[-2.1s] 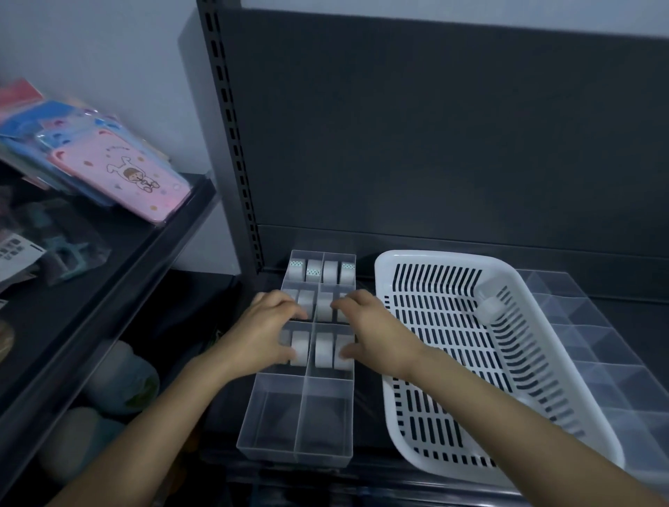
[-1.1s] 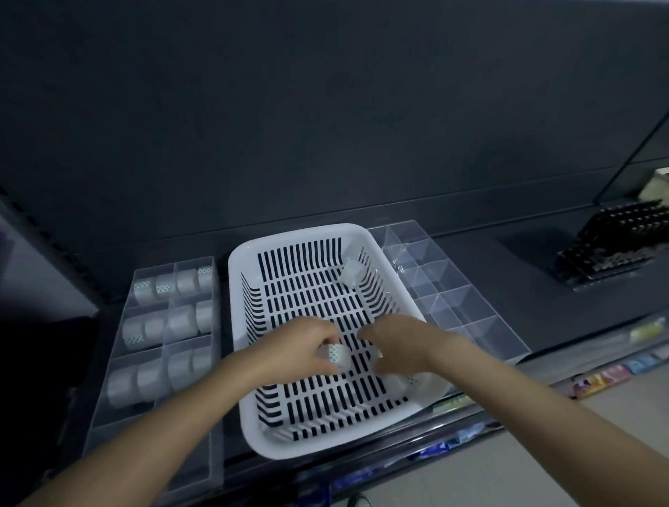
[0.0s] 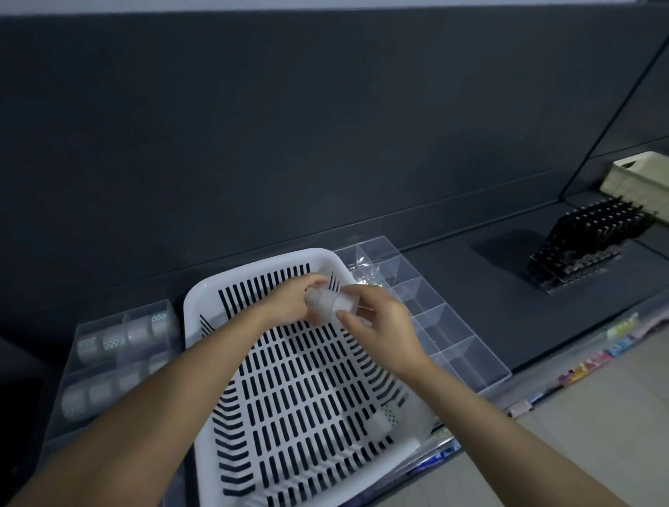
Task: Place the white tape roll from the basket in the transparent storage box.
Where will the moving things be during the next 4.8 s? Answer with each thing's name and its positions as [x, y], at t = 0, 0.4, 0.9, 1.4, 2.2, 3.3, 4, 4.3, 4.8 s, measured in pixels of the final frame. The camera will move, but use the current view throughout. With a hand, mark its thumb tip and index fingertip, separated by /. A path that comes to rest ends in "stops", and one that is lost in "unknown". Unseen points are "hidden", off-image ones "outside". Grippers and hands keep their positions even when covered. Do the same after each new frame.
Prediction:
white tape roll: [317, 301] [321, 314] [322, 326] [323, 341] [262, 370] [129, 382] outside outside outside
white tape roll: hidden hidden [346, 339] [338, 341] [280, 367] [149, 376] outside outside outside
white tape roll: [341, 304] [349, 305] [347, 310] [354, 308] [347, 418] [233, 349] outside outside outside
white tape roll: [383, 420] [383, 420] [383, 420] [383, 420] [385, 434] [217, 354] outside outside outside
left hand: [313, 317]/[327, 279] [311, 346]/[339, 301] [350, 369]/[357, 336] [346, 358]/[336, 328] [291, 386]/[282, 351] [166, 392]/[155, 350] outside outside outside/[65, 506]
right hand: [340, 309]/[342, 283] [346, 307]/[347, 285] [343, 306]/[347, 284] [357, 298]/[356, 280] [365, 448]/[331, 414] [210, 373]/[219, 335] outside/[80, 505] outside/[79, 497] outside/[87, 501]

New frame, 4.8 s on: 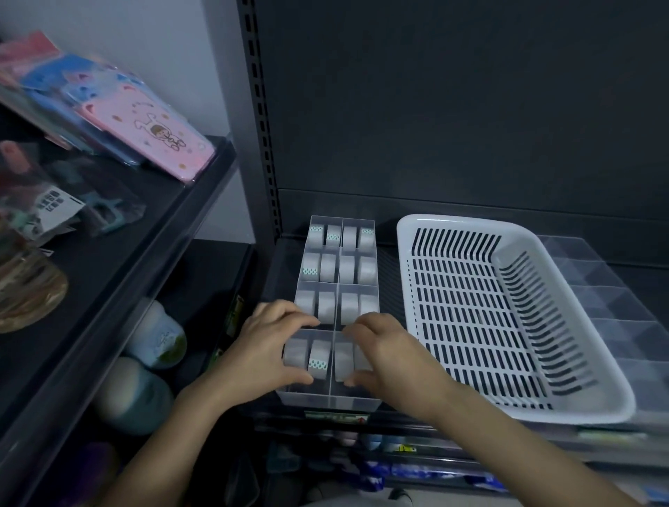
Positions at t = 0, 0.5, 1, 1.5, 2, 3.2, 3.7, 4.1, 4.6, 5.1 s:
large white slotted basket: [497, 316] [497, 316] [492, 319] [601, 286] outside outside outside outside outside outside
left hand: [318, 377]/[325, 319] [427, 308]/[411, 260] [415, 297]/[419, 276] [495, 248]/[511, 200] outside outside outside outside outside outside
right hand: [343, 374]/[337, 323] [492, 310]/[496, 287] [586, 326]/[565, 297] outside outside outside outside outside outside outside

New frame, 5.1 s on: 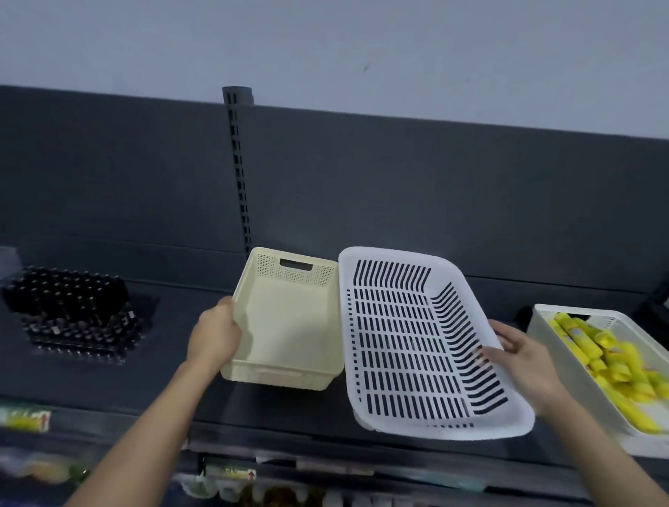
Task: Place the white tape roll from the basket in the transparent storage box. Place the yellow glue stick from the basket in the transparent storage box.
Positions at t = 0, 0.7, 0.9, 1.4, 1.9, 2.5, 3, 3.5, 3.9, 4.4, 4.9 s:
large white slotted basket: [420, 343] [415, 357] [412, 359] [396, 349] stops
cream plastic tray: [290, 319] [300, 278] [337, 253] [397, 350] [392, 348] stops
small white perforated basket: [612, 374] [612, 374] [612, 374] [612, 374] [612, 374] [612, 374] [617, 381] [603, 379] [602, 386] [564, 368] [298, 463]
left hand: [218, 322]/[231, 317] [213, 293]/[229, 277] [246, 270]/[261, 252] [330, 338]/[339, 312] [405, 319]/[397, 298] [588, 362]/[560, 345] [589, 375]/[597, 364] [572, 370]/[574, 354] [578, 386]/[573, 361] [535, 391]/[541, 353] outside
right hand: [484, 354]/[482, 326] [482, 368]/[482, 343] [478, 362]/[474, 344] [495, 340]/[467, 355] [468, 344]/[458, 346] [667, 372]/[650, 364] outside outside outside [656, 377]/[658, 362] [403, 439]/[379, 443]

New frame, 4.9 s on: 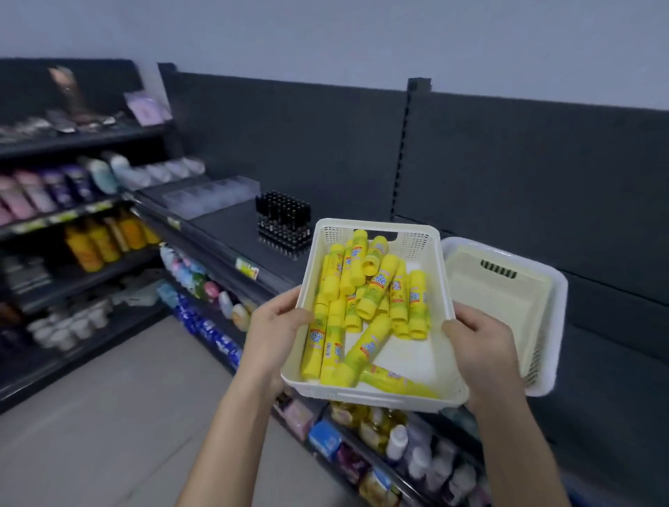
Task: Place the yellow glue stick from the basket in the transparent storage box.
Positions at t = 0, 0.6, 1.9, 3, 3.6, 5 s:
small white perforated basket: [374, 314] [184, 249] [148, 154] [176, 173] stops
left hand: [314, 321]/[332, 287] [139, 264]/[146, 236] [125, 151]/[133, 142] [164, 174]/[169, 167] [199, 171]/[205, 167] [208, 156]/[209, 150]
right hand: [447, 328]/[427, 313] [231, 247]/[213, 238] [173, 162]/[164, 155] [195, 182]/[188, 178] [200, 172]/[204, 173] [219, 156]/[224, 152]

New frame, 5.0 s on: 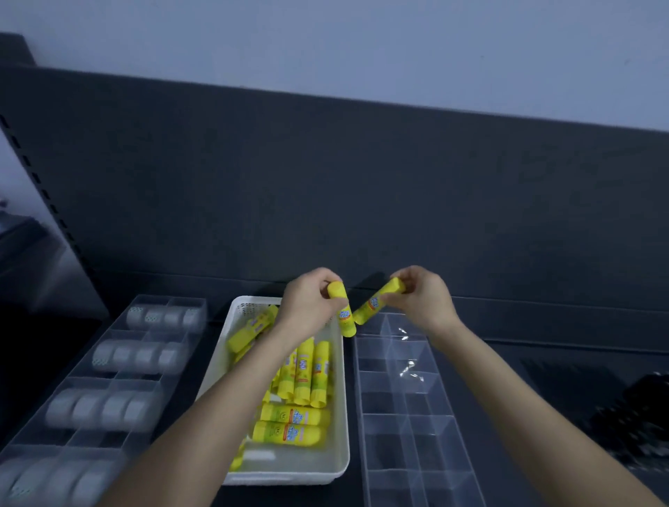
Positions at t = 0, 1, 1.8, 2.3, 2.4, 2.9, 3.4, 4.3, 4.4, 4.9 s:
yellow glue stick: [342, 308] [365, 315] stops
yellow glue stick: [377, 301] [379, 318] stops
yellow glue stick: hidden hidden hidden hidden hidden [289, 334] [363, 305] [417, 321] [416, 320] [396, 319]
yellow glue stick: hidden hidden hidden hidden hidden [314, 337] [421, 305] [424, 314] [425, 315] [426, 319]
left hand: [342, 302]/[342, 289] [356, 312]/[358, 292] [251, 349]/[249, 317] [256, 359]/[249, 346] [255, 357]/[248, 346] [302, 335]/[294, 340] [376, 304]/[371, 308] [402, 312]/[406, 296] [402, 314]/[406, 297] [369, 316]/[365, 302]
right hand: [382, 298]/[390, 282] [398, 315]/[395, 298] [293, 347]/[301, 330] [280, 371]/[293, 349] [281, 378]/[291, 356] [318, 332]/[317, 320] [426, 300]/[423, 287] [425, 313]/[417, 306] [427, 312]/[420, 304] [425, 307]/[419, 291]

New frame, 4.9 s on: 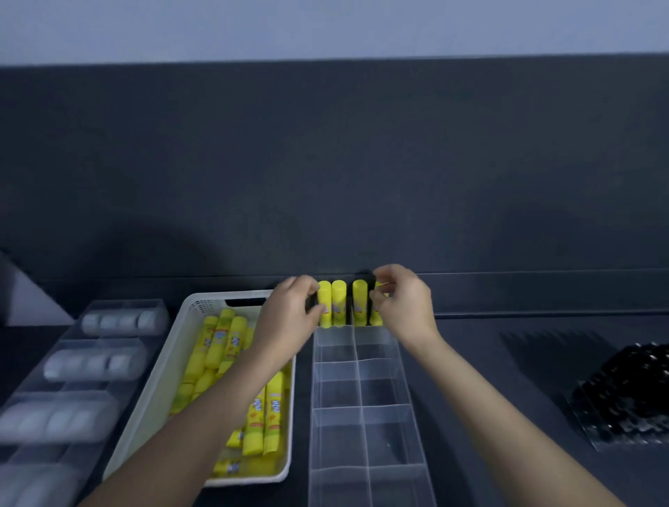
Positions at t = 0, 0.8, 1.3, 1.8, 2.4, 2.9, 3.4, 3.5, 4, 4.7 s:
yellow glue stick: [377, 304] [360, 306] stops
yellow glue stick: hidden hidden [225, 324] [310, 290] [315, 305] [311, 336] [297, 337] stops
yellow glue stick: hidden hidden [241, 361] [249, 347] [260, 352] [258, 353] [264, 344] [289, 320] [342, 330] [322, 342]
yellow glue stick: hidden hidden [226, 315] [223, 332] [238, 336] [236, 339] [238, 336] [241, 336] [250, 340] [286, 349]
left hand: [321, 305]/[316, 290] [237, 350]/[207, 311] [248, 347]/[243, 334] [254, 343]/[252, 333] [259, 341]/[260, 333] [253, 335]/[261, 330] [255, 333]/[265, 325] [257, 332]/[265, 325] [262, 340]/[265, 338] [281, 359]/[276, 341]
right hand: [380, 290]/[374, 273] [279, 329]/[270, 326] [243, 308]/[252, 320] [323, 268]/[327, 277] [327, 293]/[329, 295] [325, 331]/[328, 313] [260, 363]/[270, 351] [290, 342]/[293, 333] [346, 331]/[348, 319] [329, 331]/[315, 310]

